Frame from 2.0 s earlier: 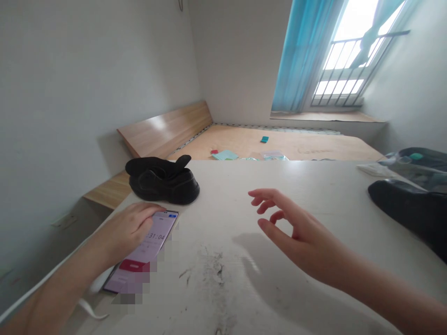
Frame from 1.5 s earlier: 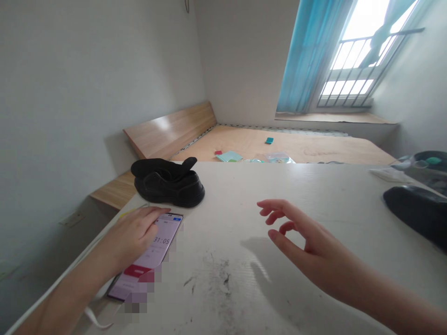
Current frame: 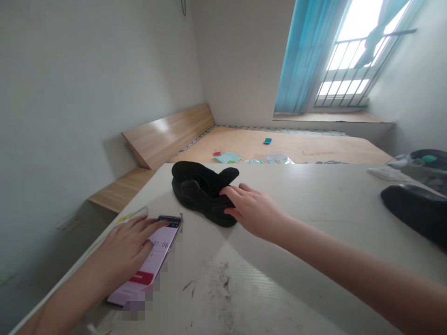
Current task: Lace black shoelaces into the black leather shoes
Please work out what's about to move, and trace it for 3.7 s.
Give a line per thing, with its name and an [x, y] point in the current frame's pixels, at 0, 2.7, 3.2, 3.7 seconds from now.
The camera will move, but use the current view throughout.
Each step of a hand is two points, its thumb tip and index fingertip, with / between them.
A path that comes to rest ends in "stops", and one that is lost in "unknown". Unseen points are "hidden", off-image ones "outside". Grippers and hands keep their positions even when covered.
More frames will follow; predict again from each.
black leather shoe: [204, 200] hidden hidden [286, 271]
black insole: [206, 177] hidden hidden [299, 240]
left hand: [149, 237]/[164, 222] [169, 255]/[159, 233] [204, 271]/[205, 224] [257, 242]/[265, 227]

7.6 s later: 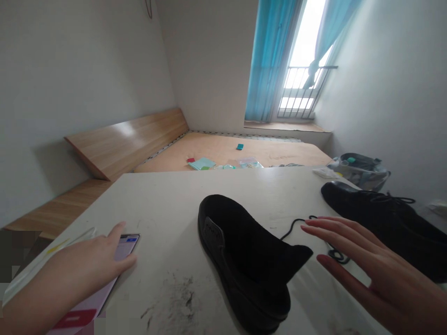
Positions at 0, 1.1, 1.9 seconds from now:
black leather shoe: [237, 270] [250, 269] [241, 275]
black insole: [255, 244] [309, 256] [275, 248]
left hand: [128, 241]/[121, 227] [232, 252]/[218, 239] [208, 219]/[221, 219]
right hand: [320, 261]/[303, 228] [276, 220]/[282, 222] [277, 264]/[274, 258]

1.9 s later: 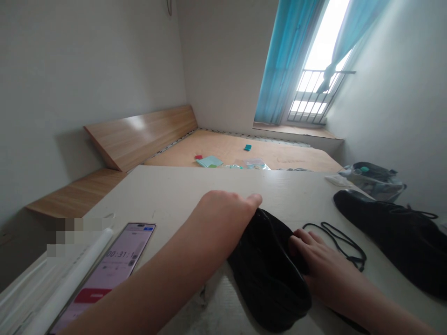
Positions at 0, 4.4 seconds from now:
black leather shoe: [265, 270] [256, 284]
left hand: [233, 214]/[244, 215] [230, 250]/[247, 232]
right hand: [293, 265]/[290, 259] [245, 289]/[264, 292]

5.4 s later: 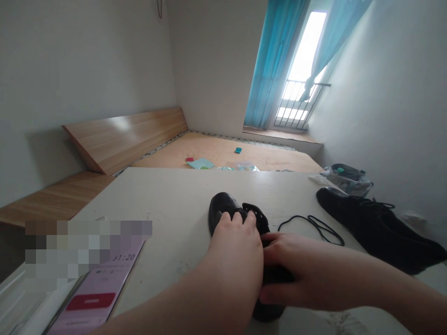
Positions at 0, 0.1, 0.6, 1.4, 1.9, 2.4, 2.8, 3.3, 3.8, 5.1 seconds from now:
black leather shoe: [264, 256] [267, 259] [262, 251] [250, 255] [250, 255] [250, 255] [250, 255] [250, 255] [252, 258] [250, 255]
black shoelace: [318, 226] [318, 226] [312, 220] [280, 203] [251, 165] [195, 144] [200, 142] [251, 203] [260, 210] [256, 213]
left hand: [248, 254]/[256, 231] [254, 260]/[257, 238] [263, 271]/[259, 255] [266, 199]/[272, 176] [219, 139]/[231, 146] unknown
right hand: [266, 287]/[260, 281] [285, 225]/[274, 230] [314, 228]/[312, 217] [271, 202]/[261, 201] [278, 182]/[274, 190] [300, 170]/[298, 171] [304, 171]/[299, 172] [276, 191]/[269, 196] [260, 221]/[266, 224] [257, 219]/[263, 229]

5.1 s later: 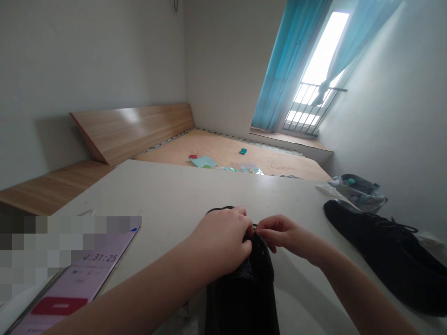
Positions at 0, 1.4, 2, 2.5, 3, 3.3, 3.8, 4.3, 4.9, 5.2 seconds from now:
black shoelace: [254, 226] [251, 228] [253, 229] [254, 229] [256, 207] [217, 181] [245, 176] [243, 194] [212, 208] [194, 257]
left hand: [247, 242]/[251, 244] [247, 240]/[250, 243] [246, 241]/[249, 244] [247, 238]/[248, 244] [266, 208]/[265, 220] [229, 149]/[253, 143] [227, 154]/[244, 159] [209, 143]/[224, 152] unknown
right hand: [254, 233]/[261, 245] [251, 232]/[256, 239] [257, 243]/[259, 243] [251, 240]/[252, 235] [268, 217]/[259, 236] [250, 211]/[244, 236] [243, 196]/[247, 206] [212, 240]/[215, 247] [228, 217]/[223, 234] [221, 229]/[221, 244]

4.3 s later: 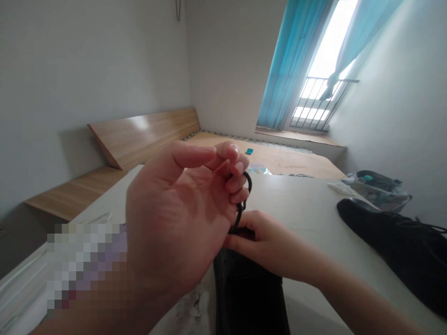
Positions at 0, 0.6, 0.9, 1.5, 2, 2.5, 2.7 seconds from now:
black shoelace: [244, 195] [216, 210] [201, 258] [184, 283] [178, 291] [178, 293] [190, 281]
right hand: [217, 241]/[220, 248] [232, 219]/[229, 235] [226, 230]/[227, 245] [235, 243]/[233, 247] [238, 241]/[232, 242] [235, 240]/[230, 242] [239, 218]/[239, 224]

